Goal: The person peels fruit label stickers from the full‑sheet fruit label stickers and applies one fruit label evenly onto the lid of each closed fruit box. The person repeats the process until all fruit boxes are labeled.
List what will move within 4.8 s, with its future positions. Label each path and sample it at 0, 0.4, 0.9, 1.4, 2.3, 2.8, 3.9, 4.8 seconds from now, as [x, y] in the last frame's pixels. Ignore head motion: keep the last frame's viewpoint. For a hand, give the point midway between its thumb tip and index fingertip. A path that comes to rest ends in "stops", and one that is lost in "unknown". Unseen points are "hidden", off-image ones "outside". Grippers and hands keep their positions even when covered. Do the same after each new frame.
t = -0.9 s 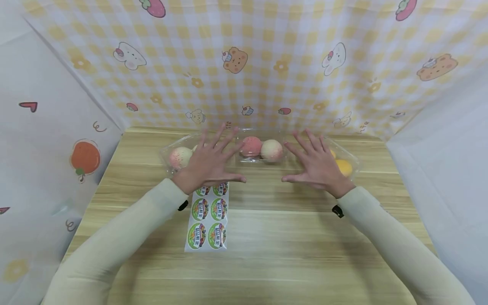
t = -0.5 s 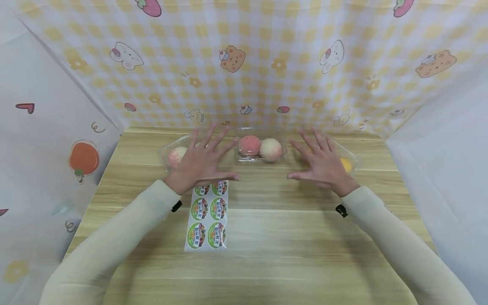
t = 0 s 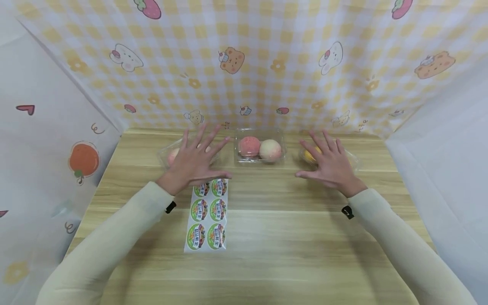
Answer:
left hand: [226, 156] [219, 156] [216, 156] [228, 153] [279, 155] [297, 158] stops
right hand: [297, 158] [302, 157] [306, 156] [314, 152] [345, 161] [358, 165] [353, 175] [352, 176]

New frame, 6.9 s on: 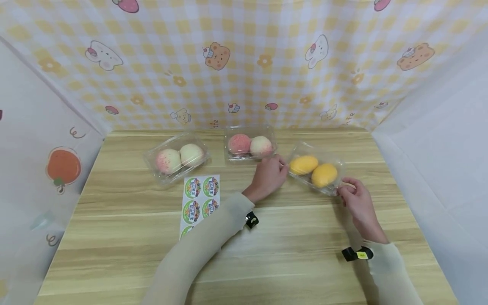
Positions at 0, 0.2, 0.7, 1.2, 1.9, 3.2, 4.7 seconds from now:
clear plastic box of yellow mangoes: [314, 169] [314, 170] [310, 176] [305, 180] [298, 186] [275, 187] [256, 185]
left hand: [284, 166] [283, 168] [278, 173] [275, 177] [267, 193] [246, 201] [226, 200]
right hand: [341, 183] [341, 185] [338, 189] [333, 192] [325, 196] [303, 191] [283, 188]

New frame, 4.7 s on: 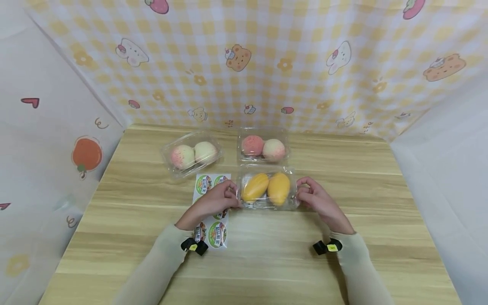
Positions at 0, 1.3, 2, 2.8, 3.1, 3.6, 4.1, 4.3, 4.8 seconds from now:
left hand: [237, 199] [226, 188] [218, 180] [214, 183] stops

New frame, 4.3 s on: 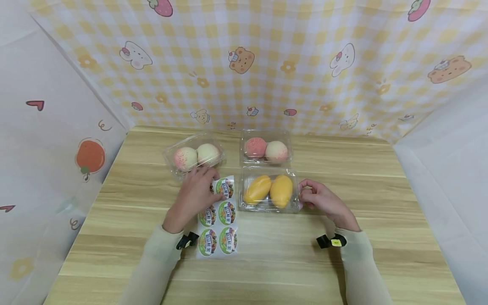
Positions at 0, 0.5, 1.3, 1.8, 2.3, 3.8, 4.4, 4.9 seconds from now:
white sheet of fruit label stickers: [217, 215] [220, 213] [222, 214] [225, 198] [229, 197] [256, 196] stops
round green fruit label sticker: [223, 188] [220, 184] [226, 187] [235, 181] [241, 182] [275, 186] stops
left hand: [218, 191] [216, 189] [212, 187] [216, 179] [225, 181] [263, 181] [266, 182] [266, 183]
right hand: [297, 195] [296, 194] [297, 195] [297, 195] [297, 196] [275, 176] stops

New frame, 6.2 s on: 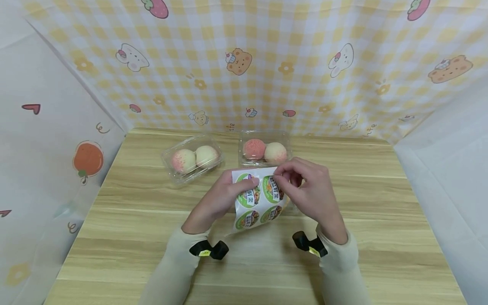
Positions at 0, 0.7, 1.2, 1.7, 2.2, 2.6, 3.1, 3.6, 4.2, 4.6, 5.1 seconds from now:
white sheet of fruit label stickers: [258, 198] [251, 192] [243, 192] [245, 204] [226, 201] [210, 213] [173, 212] [161, 203] stops
round green fruit label sticker: [273, 189] [267, 181] [268, 176] [270, 176] [271, 175] [272, 174] [271, 174] [273, 174] stops
left hand: [259, 180] [250, 174] [241, 170] [235, 172] [216, 178] [192, 186] [147, 190] [132, 184] [128, 180] [131, 173] [172, 160]
right hand: [275, 177] [277, 174] [281, 174] [283, 173] [285, 173] [285, 173] [284, 174] [286, 174] [290, 173] stops

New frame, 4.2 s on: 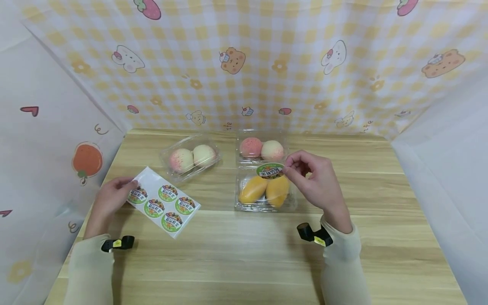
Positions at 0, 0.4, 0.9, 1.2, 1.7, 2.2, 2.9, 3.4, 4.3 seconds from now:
left hand: [127, 180] [129, 173] [168, 160] [209, 168] [255, 173] [264, 178] [259, 165] [264, 163] [257, 162]
right hand: [283, 170] [284, 169] [284, 170] [283, 171] [279, 174] [275, 177] [270, 173] [268, 176] [273, 172]

